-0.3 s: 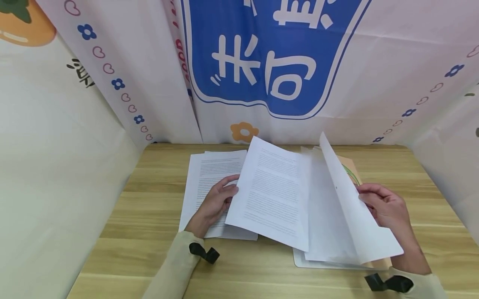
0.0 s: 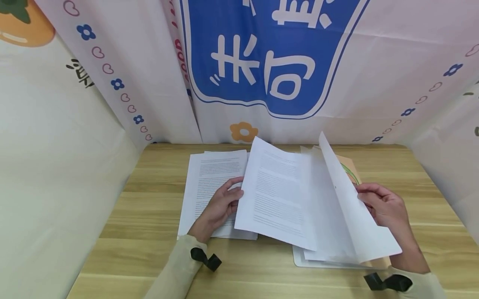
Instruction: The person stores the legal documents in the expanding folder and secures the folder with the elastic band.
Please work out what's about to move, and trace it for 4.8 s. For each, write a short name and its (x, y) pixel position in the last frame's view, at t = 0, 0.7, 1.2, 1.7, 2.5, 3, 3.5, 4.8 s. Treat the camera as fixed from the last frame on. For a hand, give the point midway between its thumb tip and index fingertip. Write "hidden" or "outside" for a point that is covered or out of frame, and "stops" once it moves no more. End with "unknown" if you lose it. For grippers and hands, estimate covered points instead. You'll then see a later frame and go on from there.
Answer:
printed white document: (281, 194) (300, 199) (306, 200) (315, 200) (320, 202) (320, 203) (315, 205) (315, 205)
left hand: (237, 184) (255, 197) (265, 201) (278, 200) (290, 203) (291, 204) (281, 200) (188, 207)
right hand: (349, 188) (348, 188) (345, 187) (343, 186) (344, 185) (343, 186) (342, 187) (339, 182)

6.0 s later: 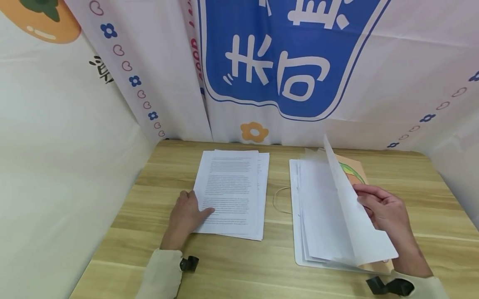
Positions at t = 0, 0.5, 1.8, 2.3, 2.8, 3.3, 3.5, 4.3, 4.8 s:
left hand: (195, 201) (196, 198) (196, 195) (193, 193) (192, 191) (196, 193) (196, 200) (197, 199) (190, 193)

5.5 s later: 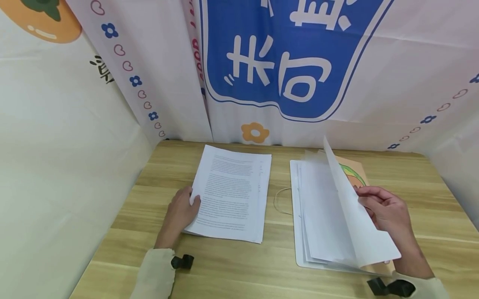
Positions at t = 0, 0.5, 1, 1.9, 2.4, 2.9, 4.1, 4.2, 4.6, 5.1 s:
printed white document: (225, 193) (223, 195) (224, 196) (229, 192) (241, 193) (255, 200) (258, 206) (256, 210) (251, 214) (240, 212)
left hand: (189, 192) (187, 189) (188, 190) (195, 186) (207, 185) (221, 188) (228, 187) (226, 191) (219, 196) (207, 193)

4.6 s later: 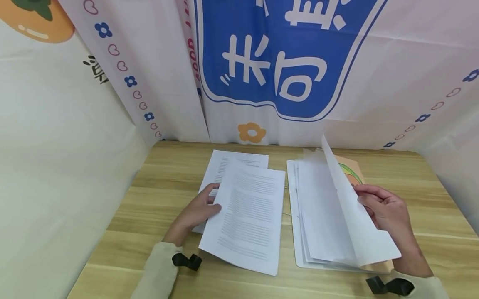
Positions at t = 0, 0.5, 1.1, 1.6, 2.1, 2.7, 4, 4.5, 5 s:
printed white document: (249, 214) (237, 213) (243, 200) (257, 198) (269, 196) (282, 197) (308, 202) (308, 201) (320, 202)
left hand: (216, 197) (203, 194) (207, 191) (220, 190) (231, 190) (243, 188) (273, 191) (267, 195) (285, 198)

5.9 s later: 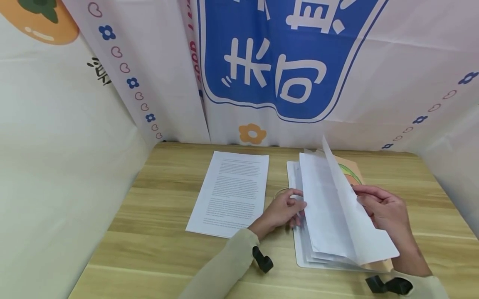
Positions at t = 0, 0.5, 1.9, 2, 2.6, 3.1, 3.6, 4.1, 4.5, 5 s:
printed white document: (230, 194) (230, 194) (231, 189) (231, 189) (235, 194) (237, 185) (240, 176) (257, 180) (268, 188) (277, 193)
left hand: (299, 200) (259, 200) (202, 208) (201, 207) (195, 197) (194, 193) (196, 191) (209, 194) (218, 198) (227, 197)

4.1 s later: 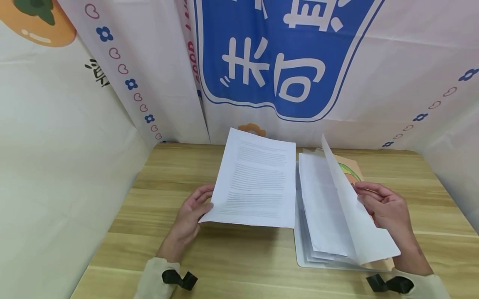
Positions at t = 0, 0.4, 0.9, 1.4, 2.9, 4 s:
printed white document: (256, 180) (268, 188) (277, 193) (287, 197) (305, 198) (307, 200)
left hand: (208, 195) (217, 198) (227, 198) (237, 198) (262, 201) (265, 204)

